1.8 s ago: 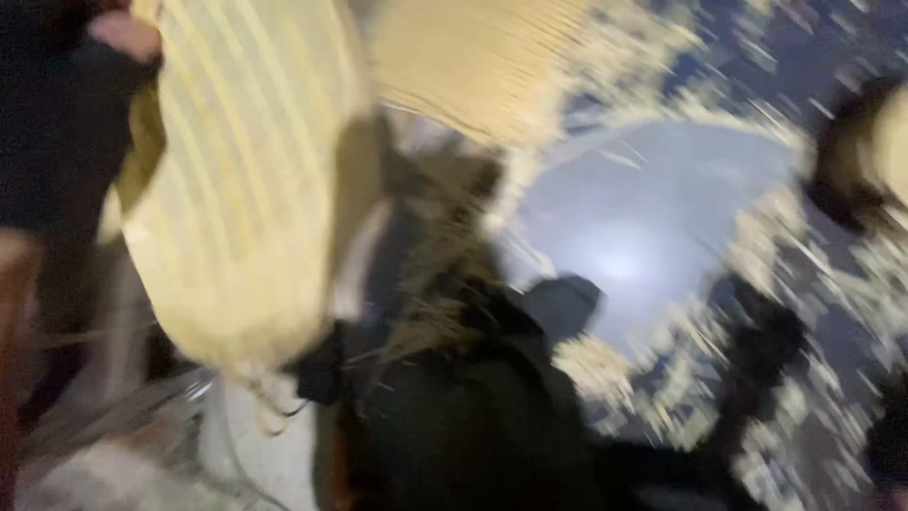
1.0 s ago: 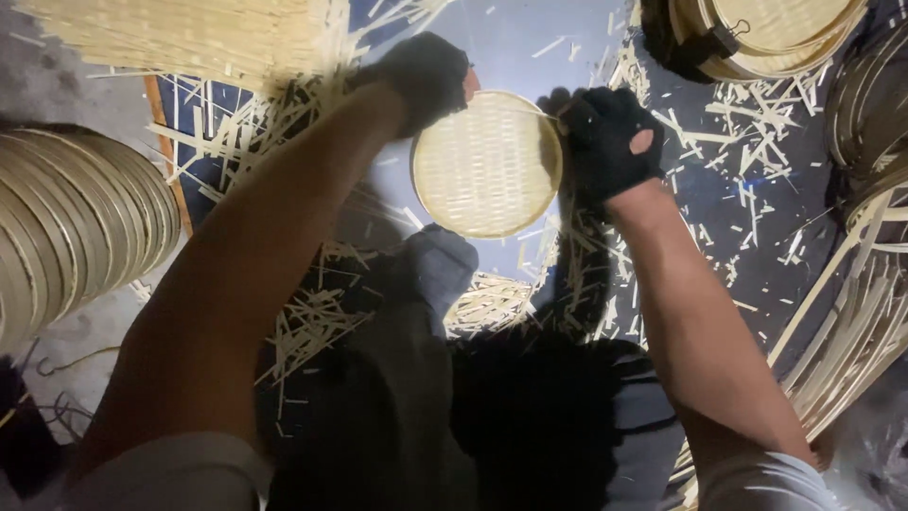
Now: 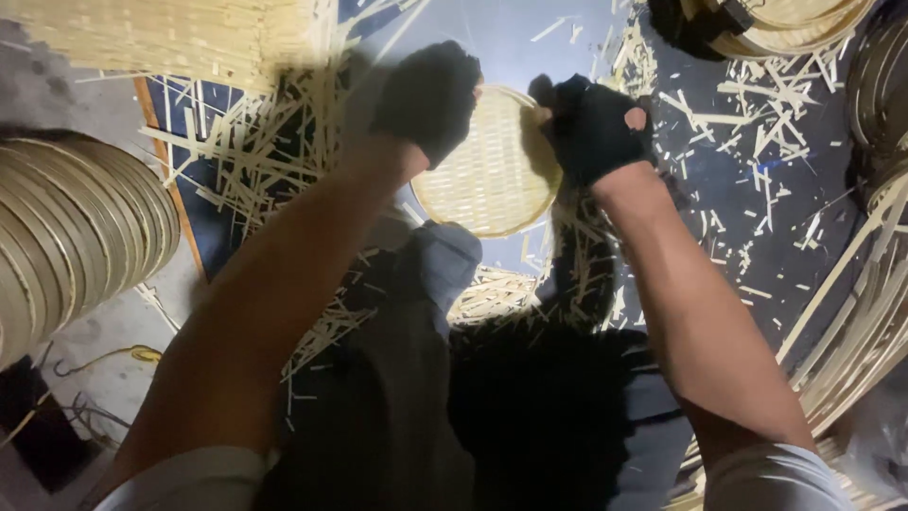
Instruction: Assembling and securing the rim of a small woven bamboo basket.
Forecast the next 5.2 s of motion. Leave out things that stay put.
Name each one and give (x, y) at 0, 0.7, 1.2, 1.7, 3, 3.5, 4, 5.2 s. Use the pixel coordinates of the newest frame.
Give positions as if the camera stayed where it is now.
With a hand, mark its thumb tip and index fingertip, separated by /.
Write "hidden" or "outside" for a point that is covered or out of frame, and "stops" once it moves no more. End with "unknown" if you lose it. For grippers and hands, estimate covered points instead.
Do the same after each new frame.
small round woven bamboo basket: (484, 162) (487, 167) (483, 172) (479, 171) (485, 166) (486, 170) (501, 172) (496, 173)
thin bamboo rim strip: (536, 105) (607, 190) (595, 181) hidden (719, 114) (560, 280) hidden hidden
left hand: (468, 91)/(465, 87) (473, 92)/(467, 96) (471, 95)/(463, 94) (464, 93)/(460, 98) (486, 110)/(466, 91) (475, 102)/(465, 95) (479, 113)/(464, 105) (474, 103)/(475, 88)
right hand: (537, 103)/(544, 104) (656, 176)/(651, 167) (629, 127)/(646, 115) (522, 86)/(519, 81) (535, 93)/(533, 85) (553, 141)/(551, 142) (507, 99)/(512, 92) (523, 102)/(531, 107)

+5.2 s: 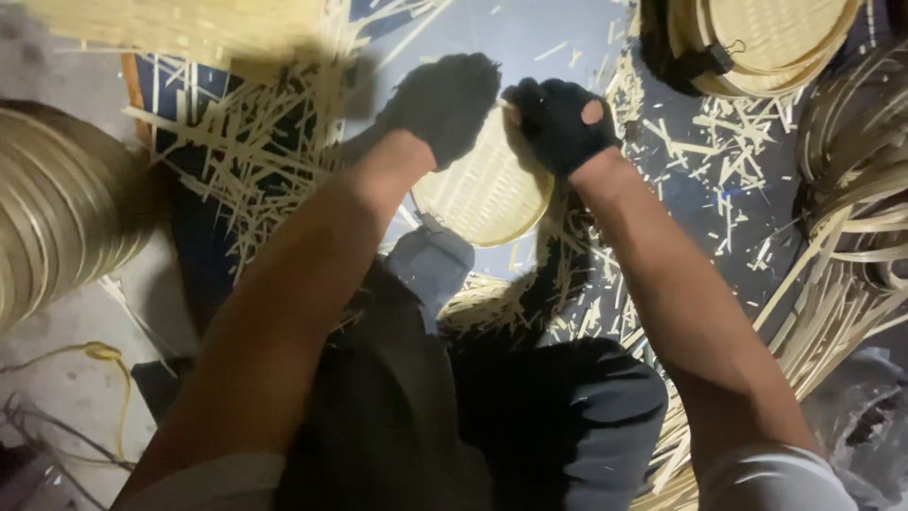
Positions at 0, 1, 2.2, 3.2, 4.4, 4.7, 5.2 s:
black binder clip: (430, 224) (511, 244) hidden hidden hidden hidden hidden
left hand: (466, 101)/(467, 85) (488, 104)/(483, 98) (481, 102)/(479, 95) (471, 109)/(471, 98) (471, 122)/(476, 119) (473, 121)/(475, 111) (486, 114)/(468, 105)
right hand: (516, 106)/(521, 110) (501, 117)/(510, 111) (524, 124)/(528, 143) (533, 118)/(525, 123) (520, 142)/(521, 127) (516, 123)/(521, 122) (526, 143)/(530, 140)

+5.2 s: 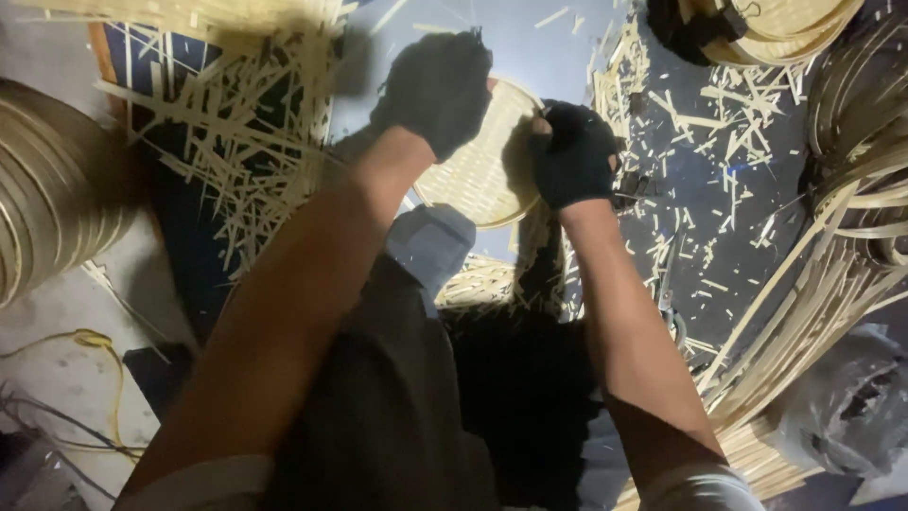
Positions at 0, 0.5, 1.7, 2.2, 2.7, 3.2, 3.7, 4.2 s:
small round woven bamboo basket: (475, 153) (473, 154) (496, 159) (504, 175) (675, 275) outside outside outside
left hand: (489, 82)/(468, 71) (474, 80)/(464, 72) (436, 126)/(432, 104) (447, 128)/(454, 116) (702, 290)/(723, 236) outside outside outside
right hand: (533, 116)/(537, 112) (512, 95)/(512, 85) (515, 60)/(519, 56) (529, 105)/(534, 135) (762, 269)/(741, 265) outside outside outside

